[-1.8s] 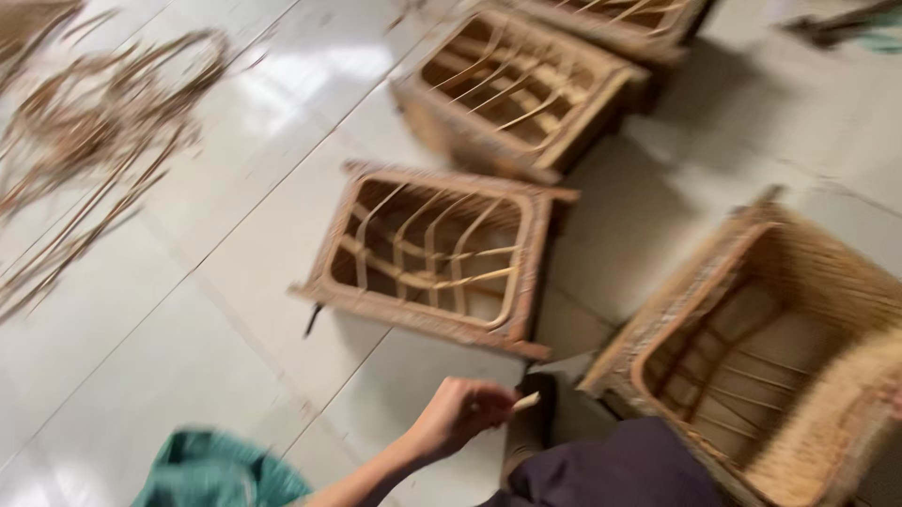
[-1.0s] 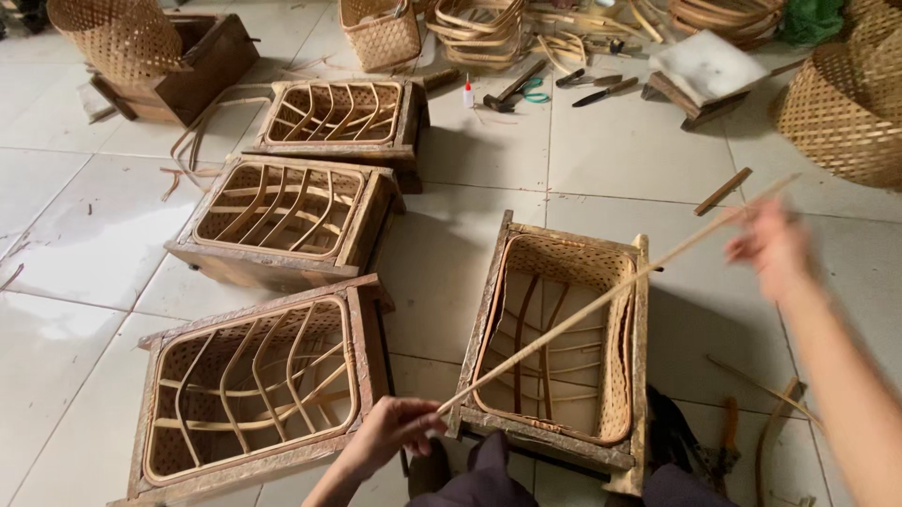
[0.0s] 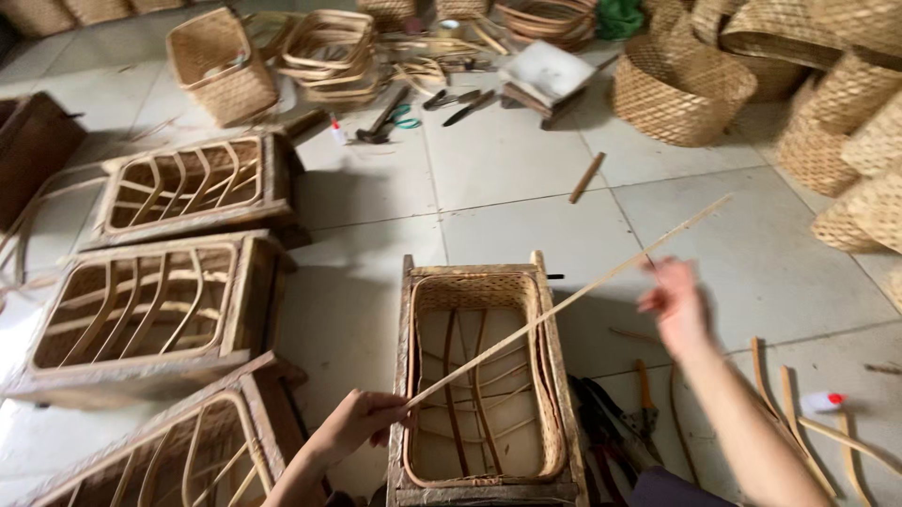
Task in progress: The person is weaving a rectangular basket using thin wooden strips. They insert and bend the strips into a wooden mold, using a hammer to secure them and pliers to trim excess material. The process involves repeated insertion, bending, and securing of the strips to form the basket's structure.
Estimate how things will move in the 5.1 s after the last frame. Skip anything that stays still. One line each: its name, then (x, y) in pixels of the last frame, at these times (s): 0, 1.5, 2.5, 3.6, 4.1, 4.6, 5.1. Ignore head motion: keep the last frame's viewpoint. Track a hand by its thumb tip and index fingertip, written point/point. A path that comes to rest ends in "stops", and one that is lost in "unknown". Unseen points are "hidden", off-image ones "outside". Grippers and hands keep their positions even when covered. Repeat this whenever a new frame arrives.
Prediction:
long thin bamboo strip: (564, 303) (500, 461) (477, 315) (503, 371) (584, 465) (495, 460) (485, 504)
left hand: (403, 410)/(413, 412) (127, 294)/(114, 285) (450, 346)/(465, 327) (486, 370)/(488, 372) (406, 432)/(398, 374) (438, 307)/(431, 265) (441, 349)/(442, 310)
right hand: (686, 267)/(663, 265) (776, 287)/(785, 290) (531, 366)/(498, 337) (546, 382)/(517, 386) (566, 407)/(562, 375) (548, 288)/(551, 260) (521, 325)/(522, 298)

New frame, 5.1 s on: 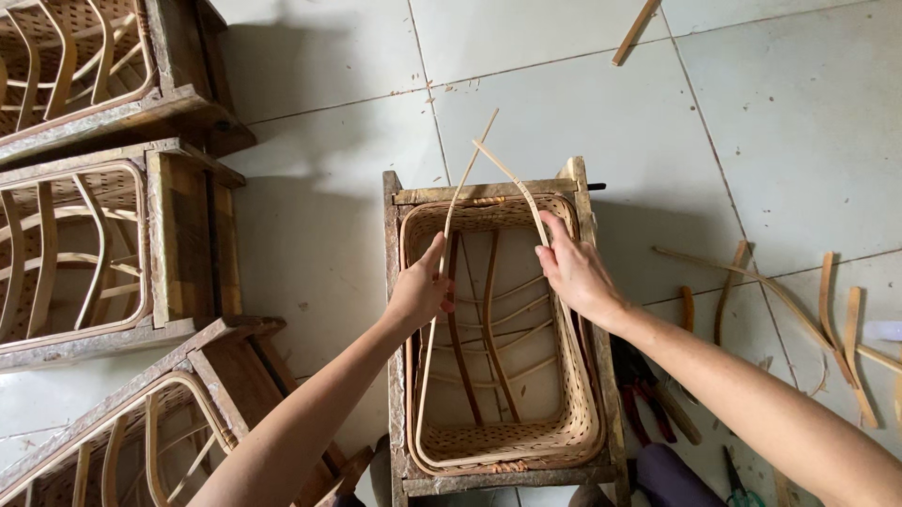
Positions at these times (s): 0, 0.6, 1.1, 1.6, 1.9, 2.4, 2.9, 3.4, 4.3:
long thin bamboo strip: (500, 458) (504, 459) (503, 469) (515, 470) (515, 467) (523, 470) (539, 470) (548, 467) (406, 358)
left hand: (442, 283)/(440, 232) (439, 284)/(438, 233) (434, 290)/(435, 238) (401, 199)/(406, 177) (430, 206)/(472, 180) (421, 197)/(437, 197) (459, 218)/(477, 207) (468, 215)/(477, 213) (473, 218)/(472, 207)
right hand: (542, 251)/(545, 215) (540, 250)/(543, 216) (534, 259)/(534, 226) (544, 266)/(544, 232) (537, 270)/(541, 228) (524, 275)/(523, 234) (543, 268)/(569, 206) (537, 242)/(584, 188) (543, 228)/(576, 186)

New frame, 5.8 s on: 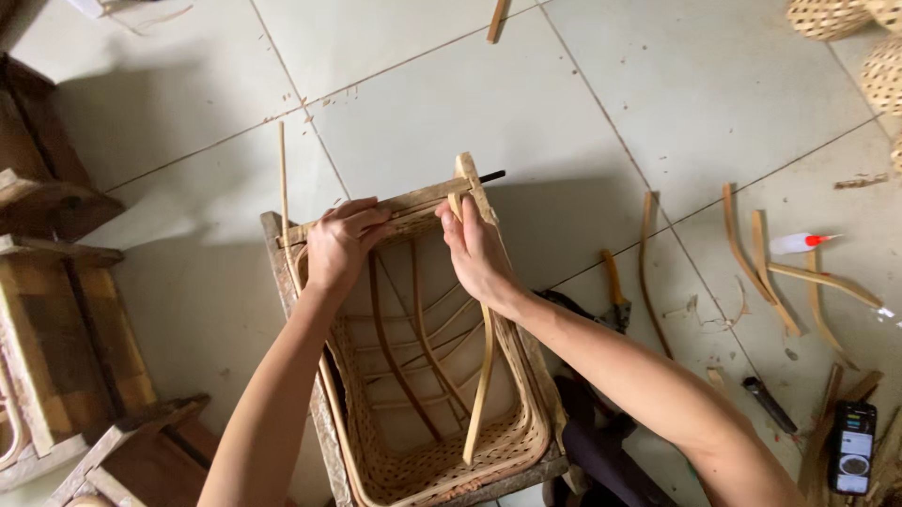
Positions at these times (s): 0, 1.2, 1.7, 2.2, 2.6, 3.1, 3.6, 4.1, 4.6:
long thin bamboo strip: (458, 483) (455, 476) (476, 473) (424, 494) (418, 499) (457, 475) stops
left hand: (387, 225)/(383, 212) (367, 355)/(394, 324) (456, 502)/(446, 457) (533, 458)/(527, 451) (520, 465)/(524, 450) (384, 471)/(386, 452) (412, 473)/(401, 450) (406, 481)/(414, 472) (414, 492)/(413, 473)
right hand: (447, 211)/(442, 213) (454, 321)/(419, 312) (550, 444)/(557, 437) (543, 418)/(547, 422) (530, 423)/(539, 426) (525, 417)/(541, 415) (317, 234)/(288, 227) (377, 226)/(375, 209) (340, 211)/(340, 213)

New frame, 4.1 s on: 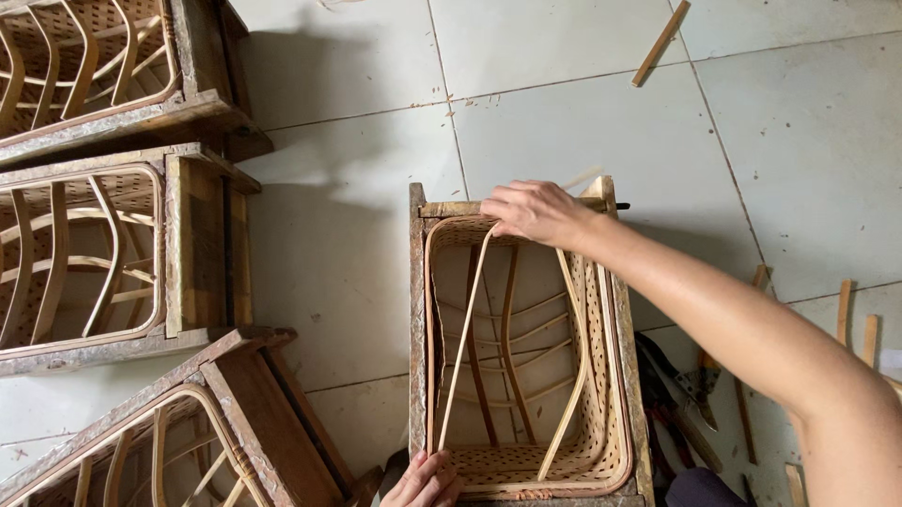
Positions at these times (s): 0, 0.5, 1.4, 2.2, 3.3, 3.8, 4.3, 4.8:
long thin bamboo strip: (528, 486) (532, 487) (530, 488) (530, 489) (519, 496) outside outside (573, 505)
left hand: (449, 485)/(458, 478) (462, 498)/(463, 478) (441, 266)/(402, 219) (441, 261)/(397, 224) (434, 251)/(410, 226) (425, 269)/(392, 237) stops
right hand: (493, 233)/(496, 216) (460, 210)/(460, 212) (470, 219)/(483, 220) (468, 228)/(471, 224) outside/(597, 463) outside/(605, 491) (570, 258)/(608, 210) (516, 241)/(517, 231)

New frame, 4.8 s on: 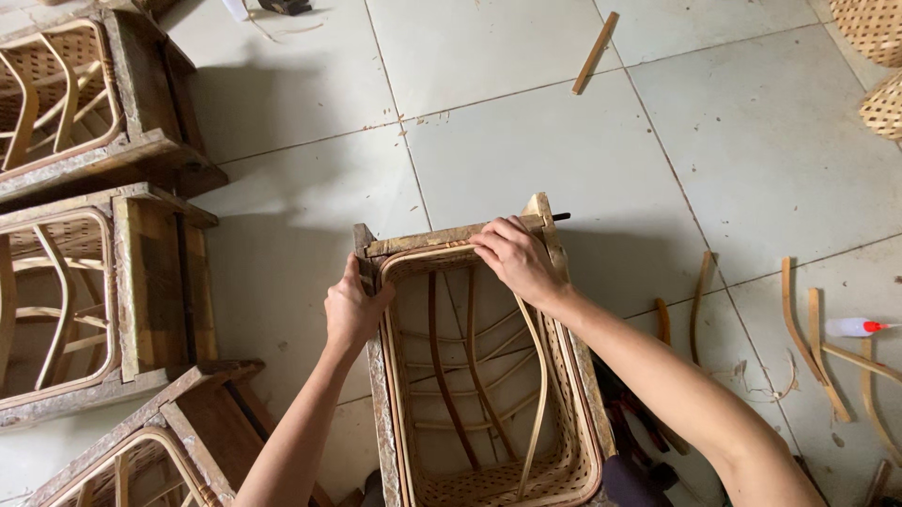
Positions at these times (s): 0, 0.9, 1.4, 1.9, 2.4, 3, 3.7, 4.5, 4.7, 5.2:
long thin bamboo strip: (543, 501) (569, 500) (574, 501) (562, 500) (557, 504) outside outside (550, 506) stops
orange and black handled shears: (662, 321) (662, 321) (662, 321) (662, 321) (662, 347) (680, 324) (517, 344) (486, 307) stops
curved brown bamboo strip: (695, 321) (695, 321) (695, 321) (695, 321) (694, 389) (717, 380) (726, 342) stops
left hand: (390, 286)/(354, 254) (456, 260)/(455, 239) (456, 260)/(453, 247) (436, 258)/(432, 253) (426, 260)/(419, 254) (446, 255)/(441, 248) (460, 246)/(454, 241) (462, 252)/(457, 240) (462, 253)/(457, 241) (455, 245)/(455, 235)
right hand: (476, 250)/(475, 240) (474, 251)/(476, 239) (466, 255)/(468, 241) (644, 363)/(643, 350) (670, 350)/(656, 339) (689, 340)/(689, 298) (494, 359)/(501, 368) (467, 317)/(492, 331) (467, 315)/(494, 330) (464, 311)/(484, 325)

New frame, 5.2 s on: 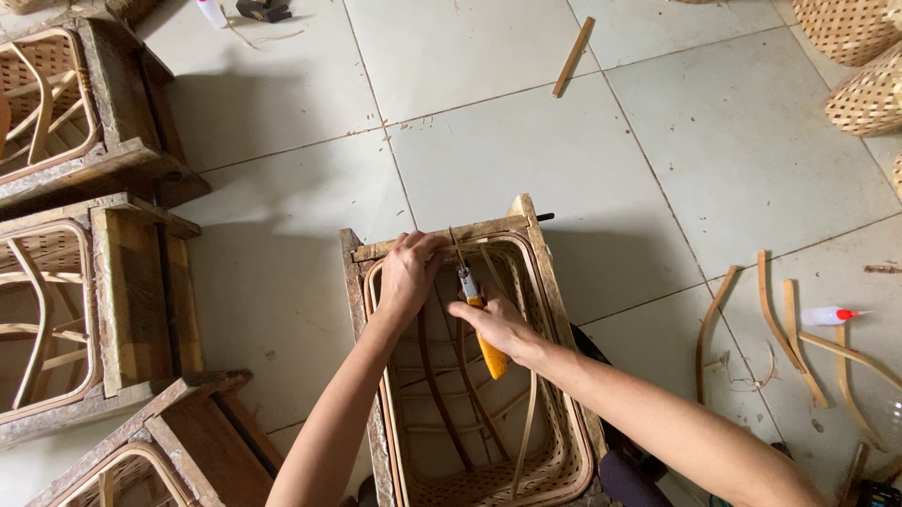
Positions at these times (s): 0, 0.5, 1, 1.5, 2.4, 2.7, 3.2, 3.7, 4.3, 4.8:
long thin bamboo strip: (543, 499) (542, 497) (552, 496) (545, 502) (549, 497) (559, 495) (572, 481) (535, 505) (574, 487) (582, 480)
curved pale bamboo strip: (534, 380) (534, 380) (534, 380) (534, 380) (534, 380) (534, 380) (534, 380) (536, 371) (714, 294) (714, 294)
orange and black handled shears: (475, 303) (473, 298) (473, 302) (474, 303) (606, 243) (615, 283) (637, 269) stops
left hand: (443, 247)/(442, 237) (438, 249)/(431, 235) (439, 254)/(432, 240) (439, 254)/(430, 242) (443, 258)/(452, 246) (439, 261)/(444, 251) (439, 259)/(442, 255) (435, 260)/(440, 255) (435, 258)/(440, 254) (451, 281)/(454, 267)
right hand: (454, 312)/(473, 325) (451, 304)/(467, 316) (455, 307)/(482, 303) (452, 307)/(473, 331) (573, 241)/(588, 233) (589, 289)/(627, 279) (470, 218)/(458, 218) (487, 280)/(487, 264) (551, 227)/(558, 216) (465, 254)/(464, 255)

